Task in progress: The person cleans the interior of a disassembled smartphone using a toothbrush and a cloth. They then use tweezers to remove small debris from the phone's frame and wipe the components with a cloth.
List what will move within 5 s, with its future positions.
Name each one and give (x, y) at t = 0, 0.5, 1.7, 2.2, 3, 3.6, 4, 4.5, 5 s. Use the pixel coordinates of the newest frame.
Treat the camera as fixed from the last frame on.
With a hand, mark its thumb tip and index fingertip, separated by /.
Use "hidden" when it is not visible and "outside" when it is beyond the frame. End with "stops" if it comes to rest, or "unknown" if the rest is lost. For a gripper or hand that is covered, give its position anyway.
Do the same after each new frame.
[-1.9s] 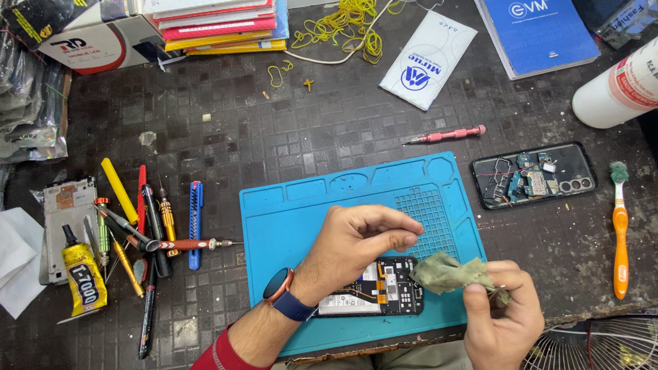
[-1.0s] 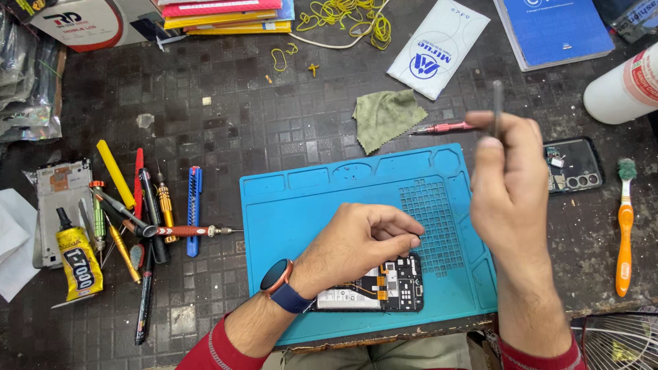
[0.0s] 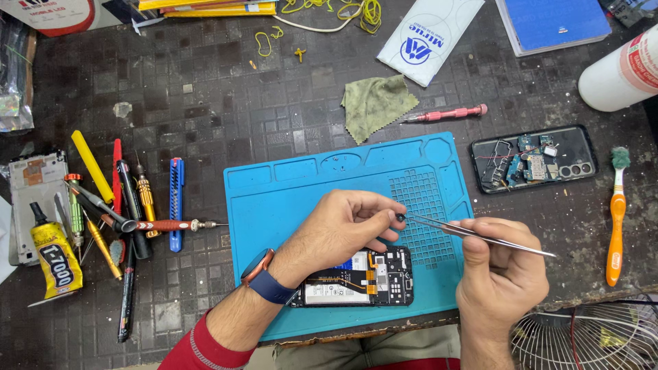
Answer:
metal tweezers: (480, 236) (467, 257) (467, 253) (478, 319) (485, 312) (461, 300) stops
tiny black phone component: (400, 217) (399, 212) (402, 213) (412, 270) (417, 267) (402, 263) (402, 261) stops
left hand: (389, 213)/(402, 211) (389, 214)/(401, 206) (387, 216)/(401, 206) (397, 224)/(403, 215) (398, 295)/(412, 237) (394, 298)/(403, 234) (395, 302)/(403, 240) (393, 301)/(406, 252) (396, 299)/(400, 257)
right hand: (470, 234)/(482, 228) (446, 245)/(463, 238) (450, 242)/(462, 237) (457, 305)/(473, 300) (472, 301)/(494, 301) (437, 291)/(449, 281) (433, 287)/(444, 275) (431, 286)/(443, 275) (434, 291)/(449, 278)

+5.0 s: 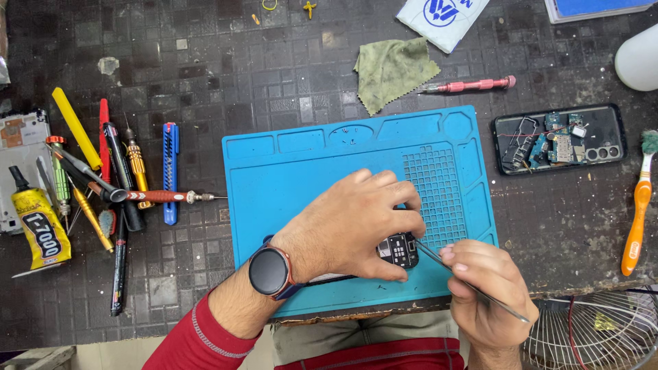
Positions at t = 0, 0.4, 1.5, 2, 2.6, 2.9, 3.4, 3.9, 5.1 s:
metal tweezers: (471, 282) (472, 279) (505, 248) (472, 225) (466, 237) (462, 245) (458, 254) (496, 239) (481, 242)
left hand: (403, 280)/(410, 237) (403, 282)/(413, 232) (400, 283)/(418, 226) (392, 279)/(428, 197) (387, 282)/(419, 213) (389, 282)/(421, 211) (398, 251)/(415, 211) (397, 246)/(414, 209) (397, 245)/(414, 209)
right hand: (445, 275)/(461, 262) (447, 270)/(464, 262) (492, 247)/(506, 238) (454, 233)/(459, 211) (437, 238)/(446, 218) (433, 243)/(444, 224) (428, 248)/(438, 235) (480, 245)/(490, 223) (473, 245)/(481, 236)

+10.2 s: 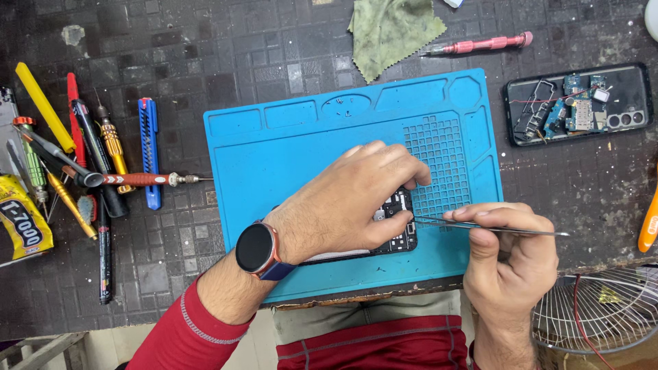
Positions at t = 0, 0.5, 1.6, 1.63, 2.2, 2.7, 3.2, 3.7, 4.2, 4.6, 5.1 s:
metal tweezers: (490, 227) (523, 218) (492, 234) (494, 236) (478, 249) (475, 252) (481, 243) (481, 244) (477, 244) (482, 250) (475, 250)
right hand: (475, 228)/(489, 221) (516, 217)/(537, 201) (465, 229)/(488, 214) (464, 230)/(487, 216) (449, 238)/(469, 226) (447, 237)/(466, 226) (440, 231)/(468, 219) (440, 235)/(466, 220) (435, 233)/(457, 221) (439, 235)/(466, 223) (433, 235)/(455, 222)

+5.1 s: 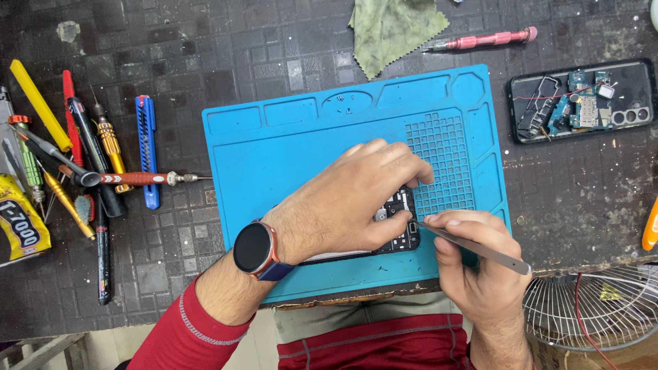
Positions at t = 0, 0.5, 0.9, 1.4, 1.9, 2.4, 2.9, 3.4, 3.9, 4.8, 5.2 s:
metal tweezers: (475, 248) (469, 245) (522, 216) (546, 204) (436, 249) (435, 290) (448, 294) (453, 292) (465, 294) (494, 212) (476, 215)
disassembled smartphone: (354, 227) (353, 227) (352, 226) (343, 232) (344, 245) (344, 253) (350, 258) (351, 258) (359, 259) (381, 212) (375, 200)
left hand: (402, 215)/(422, 181) (401, 214)/(420, 180) (396, 264)/(424, 180) (395, 259)/(432, 185) (381, 281)/(434, 188) (380, 296)/(436, 193) (382, 306)/(438, 201) (387, 304)/(437, 196) (399, 314)/(432, 200) (434, 214)/(398, 167) (426, 180)/(382, 149)
right hand: (433, 233)/(455, 220) (431, 232)/(447, 220) (474, 219)/(498, 208) (508, 218)/(514, 209) (417, 237)/(417, 219) (411, 246)/(413, 239) (416, 247)/(419, 247) (417, 247)/(418, 241) (429, 243)/(422, 250) (453, 208)/(466, 198) (447, 209)/(455, 202)

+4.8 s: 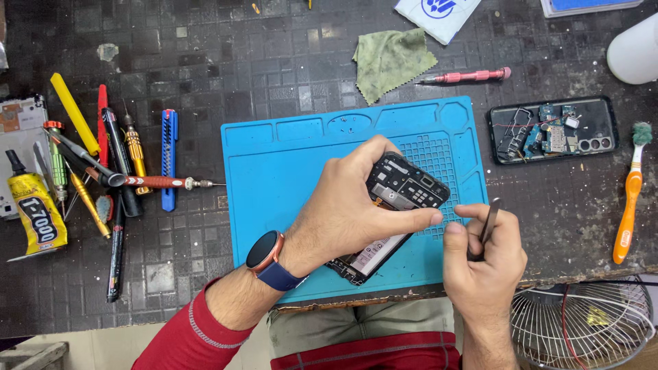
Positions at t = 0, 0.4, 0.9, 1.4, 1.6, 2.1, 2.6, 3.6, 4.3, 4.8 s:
metal tweezers: (489, 225) (473, 228) (469, 228) (469, 228) (467, 228) (465, 230) (463, 230) (462, 228) (466, 228) (468, 226)
left hand: (436, 220)/(403, 179) (428, 190)/(388, 162) (428, 190)/(388, 162) (411, 163)/(387, 161) (397, 149)/(397, 155) (402, 158)/(398, 162) (399, 157)/(400, 163) (390, 148)/(398, 164) (398, 159)/(405, 164) (390, 162)/(416, 177)
right hand: (451, 221)/(463, 212) (446, 223)/(454, 216) (443, 223)/(450, 219) (443, 223)/(450, 218) (443, 223)/(450, 219) (443, 225)/(447, 220) (443, 224)/(447, 220) (445, 223)/(449, 219) (448, 222)/(452, 215) (452, 222)/(457, 215)

